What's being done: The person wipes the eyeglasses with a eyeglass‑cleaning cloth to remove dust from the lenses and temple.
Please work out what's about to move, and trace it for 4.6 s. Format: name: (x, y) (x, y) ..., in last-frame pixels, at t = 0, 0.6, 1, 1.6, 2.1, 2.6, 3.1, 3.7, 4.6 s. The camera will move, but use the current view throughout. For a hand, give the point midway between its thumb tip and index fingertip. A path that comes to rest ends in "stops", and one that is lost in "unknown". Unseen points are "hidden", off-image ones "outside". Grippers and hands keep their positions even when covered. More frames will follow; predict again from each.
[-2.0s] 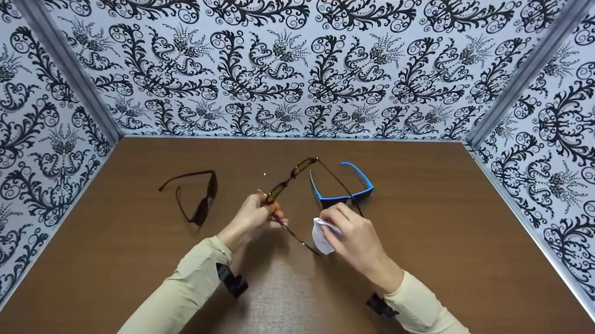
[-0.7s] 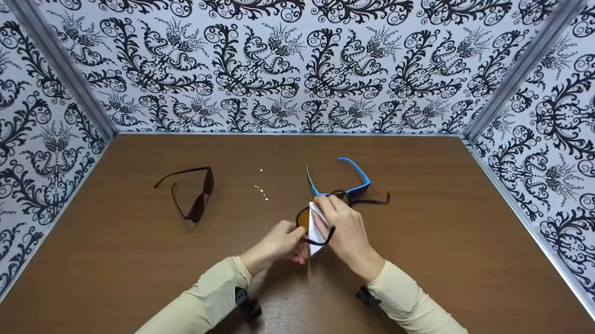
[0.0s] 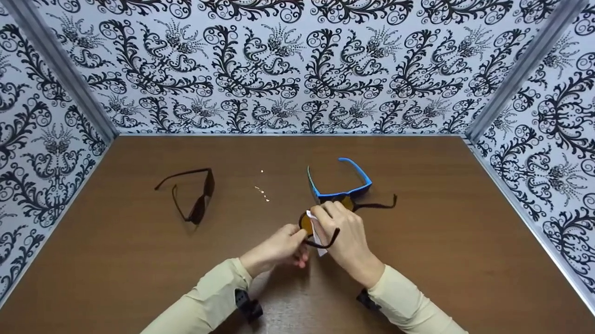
brown glasses with amber lenses: (325, 211) (326, 212) (330, 207) (327, 211) (323, 209) (315, 203) (328, 204) (330, 206) (329, 209)
white cleaning cloth: (317, 233) (324, 236) (320, 231) (320, 232) (322, 232) (337, 222) (347, 214) (352, 197) (347, 210)
left hand: (312, 242) (310, 241) (312, 234) (311, 235) (302, 234) (296, 228) (309, 229) (310, 231) (313, 234)
right hand: (314, 218) (318, 219) (309, 225) (312, 218) (318, 222) (337, 206) (351, 197) (354, 199) (347, 197)

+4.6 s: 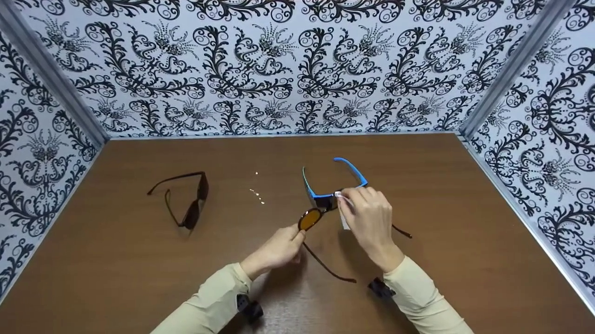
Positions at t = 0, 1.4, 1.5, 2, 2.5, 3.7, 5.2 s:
brown glasses with amber lenses: (325, 211) (321, 208) (320, 207) (299, 195) (284, 191) (313, 205) (296, 189)
white cleaning cloth: (343, 212) (345, 215) (342, 214) (349, 207) (371, 205) (352, 218) (347, 228)
left hand: (310, 236) (303, 237) (302, 236) (286, 224) (270, 222) (293, 236) (281, 215)
right hand: (343, 199) (346, 200) (348, 198) (359, 189) (385, 187) (355, 202) (352, 217)

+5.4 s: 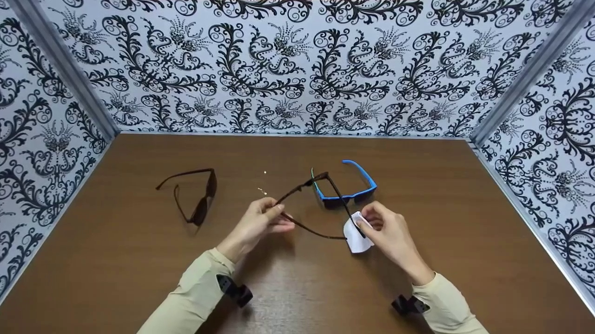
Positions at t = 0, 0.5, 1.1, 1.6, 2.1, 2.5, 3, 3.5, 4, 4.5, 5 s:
brown glasses with amber lenses: (301, 187) (314, 197) (327, 212) (306, 190) (291, 182) (299, 192) (319, 208) (321, 209) (301, 191) (299, 183) (315, 191)
white cleaning cloth: (357, 234) (358, 228) (360, 223) (359, 226) (363, 224) (349, 240) (347, 224) (350, 234) (353, 240) (329, 250) (307, 239)
left hand: (285, 213) (296, 223) (306, 237) (292, 217) (280, 207) (285, 214) (299, 231) (300, 231) (283, 216) (282, 211) (297, 216)
right hand: (362, 222) (360, 215) (364, 210) (364, 216) (369, 211) (355, 228) (359, 214) (357, 222) (360, 227) (337, 238) (316, 235)

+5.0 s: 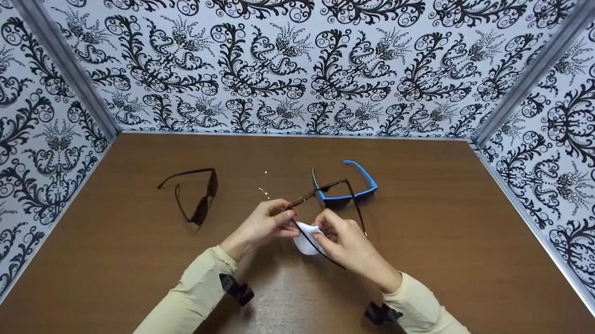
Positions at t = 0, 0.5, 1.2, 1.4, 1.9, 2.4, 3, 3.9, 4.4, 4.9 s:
brown glasses with amber lenses: (316, 191) (328, 204) (313, 190) (307, 186) (293, 183) (300, 188) (318, 191) (303, 191) (277, 184) (256, 164)
white cleaning cloth: (308, 239) (310, 233) (314, 245) (321, 250) (341, 258) (321, 259) (309, 244) (332, 254) (357, 239) (362, 238)
left hand: (298, 216) (309, 224) (295, 212) (288, 206) (272, 202) (281, 211) (304, 223) (288, 219) (257, 213) (228, 186)
right hand: (317, 236) (316, 228) (321, 241) (327, 243) (344, 246) (325, 249) (314, 234) (341, 240) (372, 231) (378, 232)

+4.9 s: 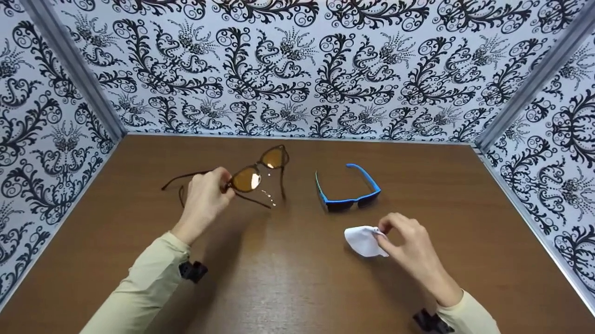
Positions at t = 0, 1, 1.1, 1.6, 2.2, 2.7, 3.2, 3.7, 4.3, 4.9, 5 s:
brown glasses with amber lenses: (259, 166) (265, 201) stops
blue-framed sunglasses: (354, 200) (354, 200) (354, 200) (354, 200) (354, 200) (358, 200) (354, 176) (345, 172) (338, 181) (331, 187) (332, 190)
white cleaning cloth: (364, 241) (374, 248) (374, 249) (395, 249) (372, 225) (376, 210) (372, 195) (347, 193) (345, 208) (337, 218) (340, 217)
left hand: (231, 188) (238, 207) (238, 208) (260, 200) (323, 201) (333, 213) (329, 198) (333, 205) (325, 216) (318, 224) (317, 226)
right hand: (381, 235) (390, 244) (391, 244) (406, 241) (376, 215) (379, 198) (377, 181) (343, 179) (344, 195) (333, 219) (336, 217)

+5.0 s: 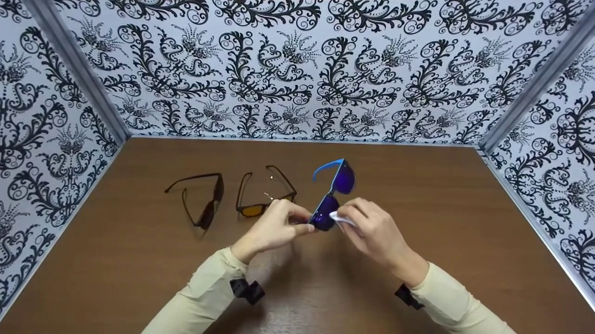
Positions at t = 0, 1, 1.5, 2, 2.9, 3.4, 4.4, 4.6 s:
blue-framed sunglasses: (334, 193) (333, 212) (328, 205) (322, 215) (336, 227) (339, 221) (341, 201) (339, 200)
white cleaning cloth: (342, 220) (338, 230) (326, 242) (361, 234) (355, 234) (365, 210) (356, 200) (359, 206)
left hand: (319, 229) (314, 243) (313, 240) (302, 248) (311, 258) (315, 249) (317, 232) (316, 230)
right hand: (338, 221) (334, 221) (326, 240) (365, 221) (351, 230) (360, 205) (354, 198) (356, 203)

